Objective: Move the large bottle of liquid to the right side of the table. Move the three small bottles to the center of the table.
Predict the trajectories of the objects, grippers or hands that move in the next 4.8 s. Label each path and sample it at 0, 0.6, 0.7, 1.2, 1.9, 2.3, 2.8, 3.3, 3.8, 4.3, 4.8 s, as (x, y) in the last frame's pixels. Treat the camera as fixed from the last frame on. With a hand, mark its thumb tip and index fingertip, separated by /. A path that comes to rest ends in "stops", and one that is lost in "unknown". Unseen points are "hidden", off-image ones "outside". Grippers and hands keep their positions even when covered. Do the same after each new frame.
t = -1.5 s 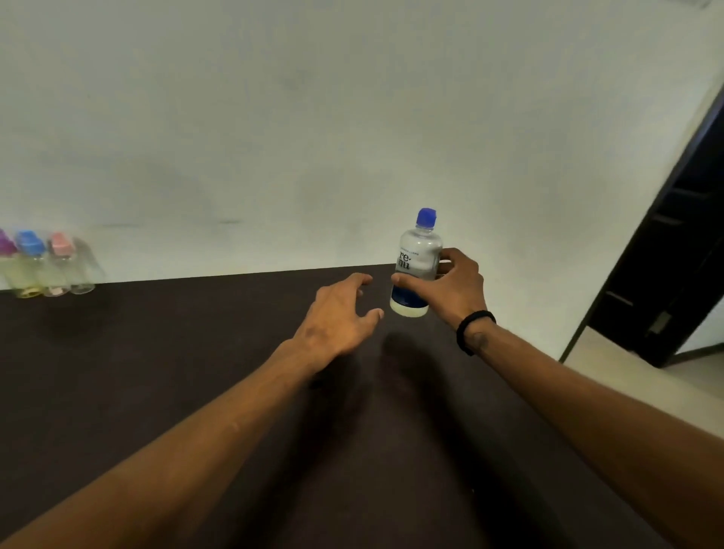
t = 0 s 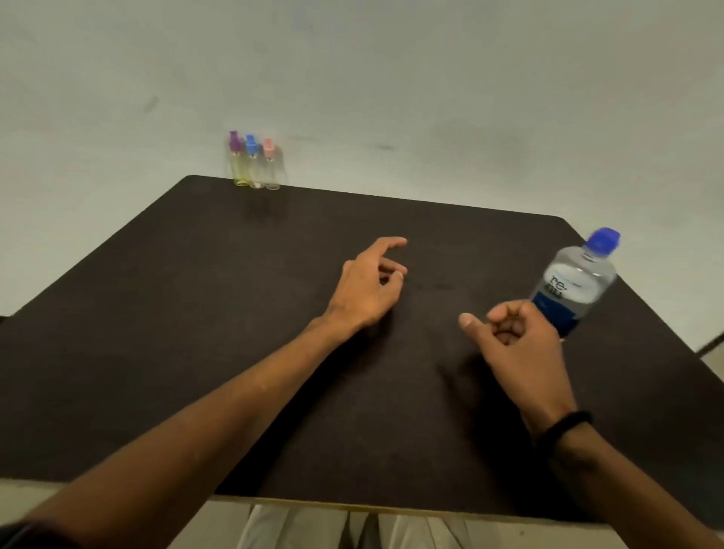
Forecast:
small yellow-tinted bottle: (239, 169) (239, 169) (239, 169) (240, 162) (275, 193) (330, 237) (337, 242) (340, 247) (320, 229) stops
small clear bottle: (256, 171) (256, 171) (256, 171) (257, 169) (292, 202) (351, 247) (355, 262) (356, 263) (342, 237) stops
small clear faintly tinted bottle: (271, 172) (271, 172) (271, 172) (268, 170) (310, 196) (373, 241) (377, 260) (377, 267) (369, 248) (375, 248) (424, 261)
purple spray top: (235, 141) (235, 141) (235, 141) (235, 141) (272, 165) (331, 204) (338, 211) (343, 214) (320, 198) stops
light blue spray top: (252, 145) (252, 145) (252, 145) (251, 144) (290, 171) (354, 210) (360, 228) (359, 228) (344, 204) stops
pink spray top: (269, 147) (269, 147) (269, 147) (266, 148) (311, 167) (380, 209) (386, 230) (382, 233) (374, 218) (383, 216) (420, 221)
left hand: (400, 273)/(404, 239) (242, 190)/(224, 174) (235, 185)/(216, 164) (247, 170)/(231, 156) (281, 198)/(269, 177) (334, 241)/(324, 213) (343, 248)/(332, 221) (344, 261)/(335, 218) (327, 240)/(313, 209) (309, 232)/(292, 194) (409, 233)/(418, 232)
right hand: (465, 319)/(488, 323) (275, 203)/(295, 181) (272, 195)/(293, 171) (260, 180)/(273, 169) (301, 210)/(311, 190) (360, 252)/(372, 226) (365, 273)/(378, 248) (356, 274)/(375, 241) (348, 252)/(363, 230) (353, 247)/(374, 224) (425, 245)/(410, 247)

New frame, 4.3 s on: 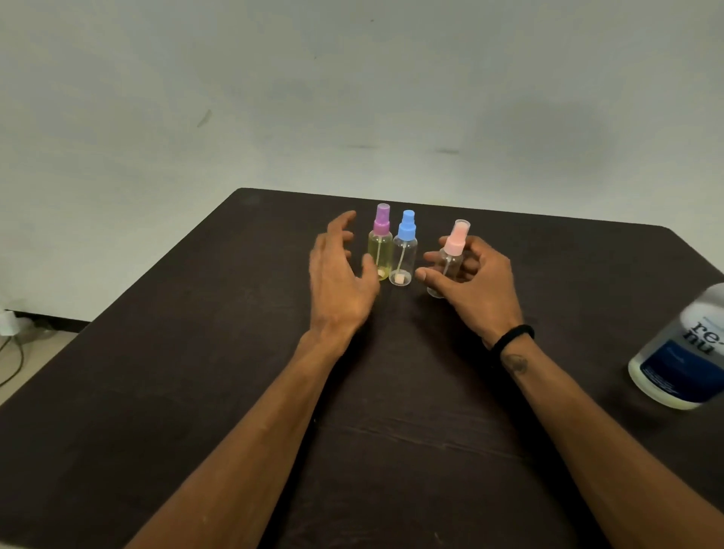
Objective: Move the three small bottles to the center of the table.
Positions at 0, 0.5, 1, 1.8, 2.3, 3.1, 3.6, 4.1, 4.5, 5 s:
small clear faintly tinted bottle: (445, 274) (509, 292) (507, 293) (497, 289) (495, 288) (501, 289) (490, 294) (491, 289) (491, 292) (500, 296)
pink spray top: (457, 238) (506, 245) (497, 246) (491, 241) (490, 241) (496, 242) (482, 245) (491, 248) (499, 255) (512, 259)
left hand: (367, 255)/(350, 213) (489, 258)/(498, 255) (493, 257)/(504, 247) (487, 256)/(481, 244) (476, 258)/(489, 259) (489, 262)/(492, 253) (501, 257)/(488, 250) (516, 268)/(488, 234) (519, 279)/(495, 251) (571, 313)/(529, 337)
right hand: (418, 273)/(443, 245) (511, 274)/(488, 274) (509, 272)/(477, 277) (496, 269)/(477, 265) (496, 271)/(480, 267) (499, 274)/(491, 266) (488, 279)/(489, 267) (499, 279)/(494, 262) (511, 312)/(530, 269) (710, 327)/outside

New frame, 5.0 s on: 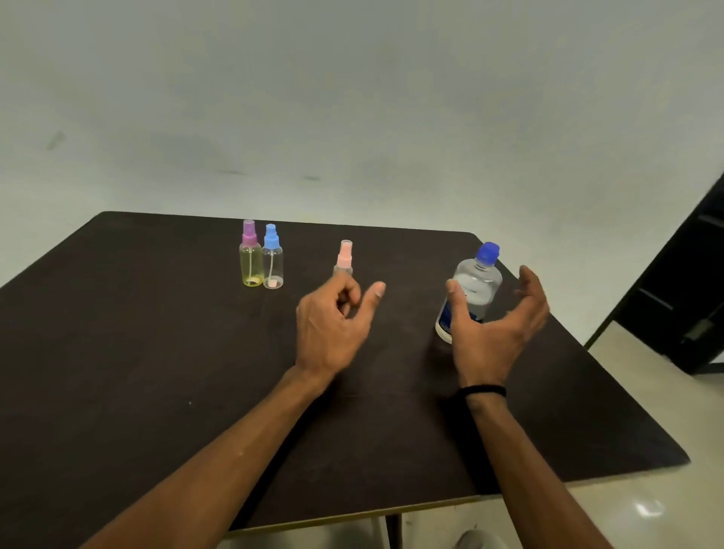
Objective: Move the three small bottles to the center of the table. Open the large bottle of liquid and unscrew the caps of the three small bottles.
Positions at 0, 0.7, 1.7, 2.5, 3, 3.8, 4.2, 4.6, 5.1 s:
large clear renu bottle with blue label: (469, 297) (456, 291) (459, 274) (452, 273) stops
dark blue bottle cap: (488, 254) (466, 243) (414, 294) stops
pink spray top: (345, 254) (345, 254) (345, 254) (345, 254) (346, 252) (334, 249) (333, 250) (319, 240) (326, 238)
left hand: (377, 283)/(355, 304) (469, 252)/(480, 228) (424, 297)/(412, 277) (330, 263)/(321, 259) (330, 255)/(338, 242) (340, 260)/(335, 247) (344, 260)/(334, 251) (336, 245)/(321, 239) (340, 243)/(326, 236)
right hand: (454, 283)/(523, 271) (426, 286)/(474, 265) (439, 266)/(476, 249) (405, 285)/(431, 285) (329, 278)/(356, 257) (331, 275)/(348, 258) (334, 279)/(348, 257) stops

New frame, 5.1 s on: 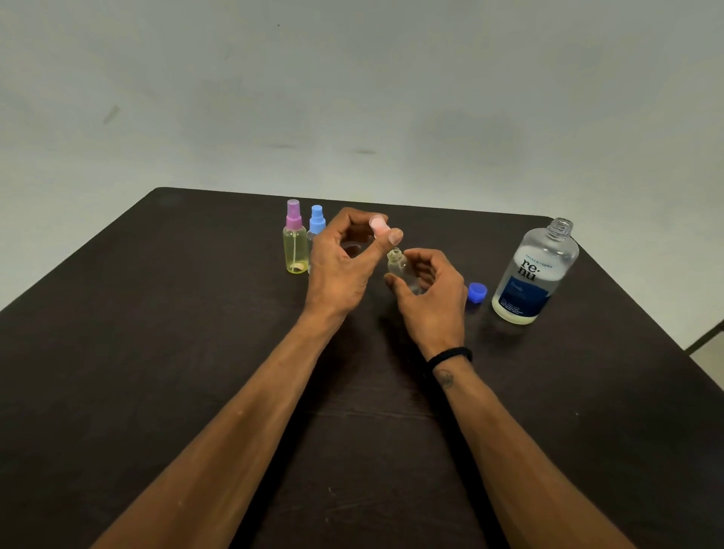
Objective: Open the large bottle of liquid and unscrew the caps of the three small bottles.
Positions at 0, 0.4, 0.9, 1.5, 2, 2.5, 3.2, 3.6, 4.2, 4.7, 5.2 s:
small clear bottle: (313, 241) (313, 241) (313, 241) (313, 241) (313, 241) (313, 241) (376, 280) (360, 296) (365, 307) (377, 297) (373, 297)
small clear faintly tinted bottle: (402, 273) (404, 271) (419, 268) (409, 268) (404, 267) (398, 259) stops
light blue spray top: (317, 220) (317, 220) (317, 220) (317, 220) (317, 220) (317, 220) (379, 231) (360, 249) (360, 260) (372, 252) (359, 248)
pink spray top: (380, 228) (383, 227) (360, 225) (378, 261) (367, 265) stops
left hand: (395, 232)/(379, 224) (394, 233)/(384, 220) (372, 220)/(356, 217) (383, 257)/(370, 253) (349, 235)/(334, 223) (331, 221)/(305, 196) (381, 221)/(376, 224) (349, 247)/(359, 246) (362, 274)/(359, 253) (366, 258)/(376, 248) (364, 258)/(360, 234)
right hand: (386, 277)/(405, 253) (389, 274)/(408, 250) (406, 268)/(427, 254) (398, 271)/(420, 249) (394, 267)/(432, 242) (418, 248)/(446, 246) (379, 263)/(404, 251) (360, 286)/(367, 270) (358, 303)/(370, 273) (369, 291)/(383, 265) (360, 295)/(377, 264)

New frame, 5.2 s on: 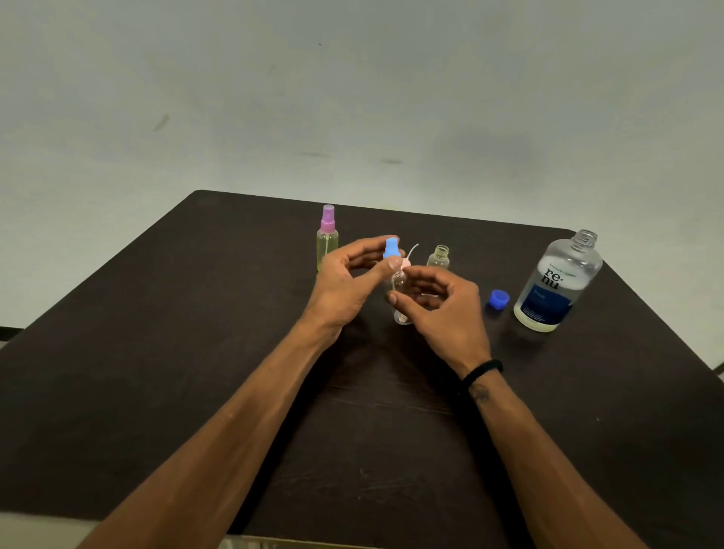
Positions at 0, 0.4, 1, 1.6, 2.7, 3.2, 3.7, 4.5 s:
small yellow-tinted bottle: (326, 249) (326, 249) (326, 249) (326, 249) (326, 249) (325, 245) (321, 242) (356, 300)
small clear bottle: (402, 298) (399, 292) (406, 288) (413, 284) stops
purple spray top: (328, 218) (328, 218) (328, 218) (328, 218) (328, 218) (325, 216) (311, 210) (340, 252)
light blue spray top: (391, 250) (377, 233) (343, 222) (359, 266) (352, 260) stops
left hand: (395, 260)/(392, 238) (386, 246)/(381, 224) (357, 226)/(347, 218) (370, 265)/(358, 258) (344, 236)/(308, 218) (338, 238)/(317, 227) (328, 227)/(309, 224) (358, 272)/(353, 277)
right hand: (389, 295)/(406, 267) (391, 295)/(408, 267) (396, 290)/(413, 265) (402, 285)/(424, 263) (405, 278)/(441, 254) (415, 270)/(448, 251) (440, 257)/(458, 260) (354, 303)/(364, 286)

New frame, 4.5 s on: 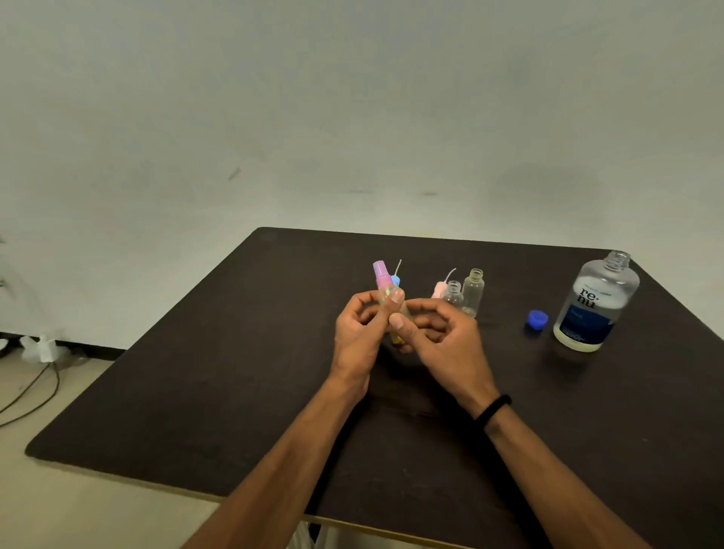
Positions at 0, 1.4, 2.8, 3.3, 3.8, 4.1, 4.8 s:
small yellow-tinted bottle: (396, 315) (413, 323) (417, 321) stops
purple spray top: (382, 276) (401, 285) (345, 280) (347, 294) (362, 279) (364, 279) (367, 287)
left hand: (398, 293)/(394, 299) (396, 296)/(402, 281) (356, 277)/(359, 277) (360, 280)/(345, 290) (371, 271)/(353, 273) (375, 273)/(354, 272) (387, 280)/(378, 285)
right hand: (395, 320)/(404, 306) (401, 322)/(416, 305) (402, 327)/(421, 308) (405, 323)/(423, 307) (404, 322)/(425, 303) (404, 321)/(425, 299) (408, 323)/(436, 292)

